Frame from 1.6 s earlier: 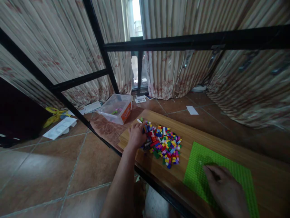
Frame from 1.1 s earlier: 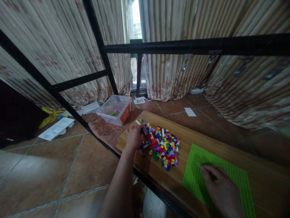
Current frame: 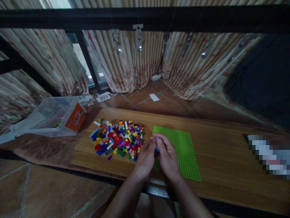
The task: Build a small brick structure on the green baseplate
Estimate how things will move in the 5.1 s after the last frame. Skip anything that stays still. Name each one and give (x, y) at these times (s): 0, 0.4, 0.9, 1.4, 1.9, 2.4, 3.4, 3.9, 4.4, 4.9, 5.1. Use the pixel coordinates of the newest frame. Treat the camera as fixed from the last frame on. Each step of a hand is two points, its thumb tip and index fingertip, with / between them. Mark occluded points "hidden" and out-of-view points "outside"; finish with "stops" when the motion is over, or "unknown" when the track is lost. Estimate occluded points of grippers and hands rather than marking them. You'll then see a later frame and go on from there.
multicolored brick cluster: (157, 147) (165, 146) (169, 146) (169, 146) (170, 143) (173, 145) (165, 143) (169, 146) (164, 146) (167, 146) (170, 154)
left hand: (158, 141)/(163, 144) (164, 142)/(173, 146) (165, 139)/(169, 151) (166, 143)/(171, 141) (170, 147)/(173, 148) (161, 139)/(168, 139) (165, 140)/(166, 145) (164, 142)/(166, 147) (166, 140)/(168, 144) (165, 140)/(167, 138) (167, 141)/(172, 140)
right hand: (159, 140)/(153, 137) (168, 139)/(163, 141) (183, 135)/(178, 134) (172, 138)/(170, 138) (174, 135)/(173, 137) (184, 135)/(176, 134) (171, 137)/(169, 137) (174, 137)/(170, 136) (168, 139)/(168, 136) (172, 139)/(170, 137) (171, 139)/(167, 139)

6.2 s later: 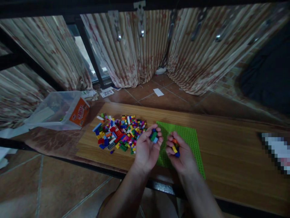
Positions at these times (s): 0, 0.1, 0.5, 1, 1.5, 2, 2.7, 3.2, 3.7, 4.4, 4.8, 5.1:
multicolored brick cluster: (175, 148) (171, 151) (166, 146) (165, 161) (154, 158) (126, 118) hidden hidden hidden hidden hidden hidden
blue and green bricks: (154, 136) (152, 136) (155, 134) (149, 140) (132, 138) (100, 134) (90, 136) (95, 134) hidden hidden hidden hidden
left hand: (152, 131)/(156, 127) (151, 130)/(152, 126) (158, 131)/(158, 129) (150, 126)/(153, 130) (128, 124)/(131, 127) (97, 130)/(97, 128) (89, 131)/(88, 129) (94, 128)/(95, 128) (107, 128)/(108, 126) (99, 128)/(98, 126) (106, 127)/(110, 125) (110, 130)/(113, 126)
right hand: (173, 132)/(172, 136) (168, 134)/(167, 136) (156, 143)/(155, 138) (152, 149)/(154, 157) (148, 145)/(148, 151) (117, 116)/(119, 119) (116, 127)/(114, 124) (121, 162)/(114, 159) (123, 148)/(121, 146) (113, 135)/(113, 125) (111, 127)/(114, 120) (112, 124)/(115, 121)

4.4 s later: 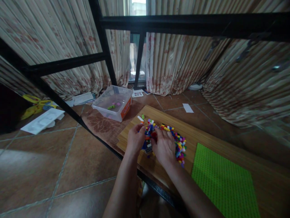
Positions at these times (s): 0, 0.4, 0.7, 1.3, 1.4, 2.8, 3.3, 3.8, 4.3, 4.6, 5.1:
orange, yellow and blue brick cluster: (150, 131) (160, 129) (160, 129) (161, 133) (160, 130) (164, 128) (157, 130) (163, 130) (158, 132) (155, 131) hidden
left hand: (146, 128)/(146, 126) (164, 131)/(163, 130) (168, 136)/(167, 133) (167, 137)/(164, 131) (166, 133)/(161, 129) (164, 128)/(168, 124) (163, 125)/(166, 127) (158, 124)/(161, 127) unknown
right hand: (153, 138)/(154, 129) (164, 132)/(164, 125) (166, 130)/(165, 127) (166, 126)/(162, 127) (165, 126)/(162, 129) (168, 122)/(162, 131) (168, 121)/(158, 125) (171, 123)/(161, 123) (162, 122)/(159, 123) (157, 124)/(156, 123) (165, 127)/(161, 125)

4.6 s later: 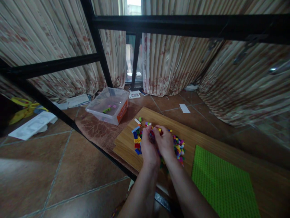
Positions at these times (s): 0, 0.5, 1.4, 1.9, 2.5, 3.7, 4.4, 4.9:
red and white brick cluster: hidden hidden (147, 126) (154, 123) (152, 126) (158, 131) (153, 129) (154, 129)
left hand: (145, 129)/(152, 127) (140, 128)/(147, 125) (143, 128)/(142, 127) (144, 128)/(142, 126) (154, 127)/(150, 121) (163, 134)/(162, 138) (160, 130)/(161, 133) (158, 130)/(159, 131)
right hand: (155, 127)/(154, 126) (163, 130)/(159, 128) (149, 123)/(148, 122) (157, 121)/(155, 120) (157, 128)/(156, 127) (161, 121)/(159, 126) (168, 124)/(164, 127) (157, 128)/(156, 133)

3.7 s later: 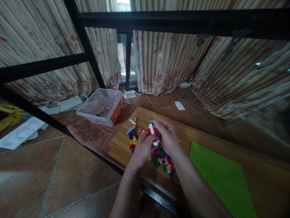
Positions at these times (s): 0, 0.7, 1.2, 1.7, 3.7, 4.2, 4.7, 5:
red and white brick cluster: (152, 131) (148, 130) (149, 130) (145, 128) (188, 140) (185, 133) (173, 130) (166, 127)
left hand: (158, 134)/(157, 138) (154, 130)/(156, 133) (152, 130)/(153, 131) (148, 128)/(150, 130) unknown
right hand: (155, 121)/(153, 126) (163, 124)/(158, 127) (151, 129)/(150, 133) (159, 128)/(153, 133) (186, 131)/(187, 136) (176, 129)/(177, 138) unknown

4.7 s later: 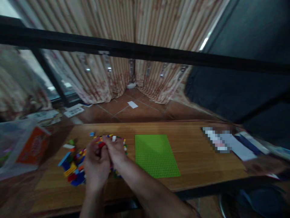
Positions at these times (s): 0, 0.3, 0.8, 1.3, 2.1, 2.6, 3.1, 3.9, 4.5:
red and white brick cluster: (106, 139) (99, 140) (77, 145) hidden hidden hidden hidden hidden hidden
left hand: (106, 146)/(101, 138) (82, 148)/(88, 144) (70, 154)/(80, 148) (77, 157)/(80, 148) (28, 174)/(34, 167) (20, 176)/(28, 171) (21, 176)/(30, 170) (36, 168)/(42, 163) (35, 168)/(40, 164)

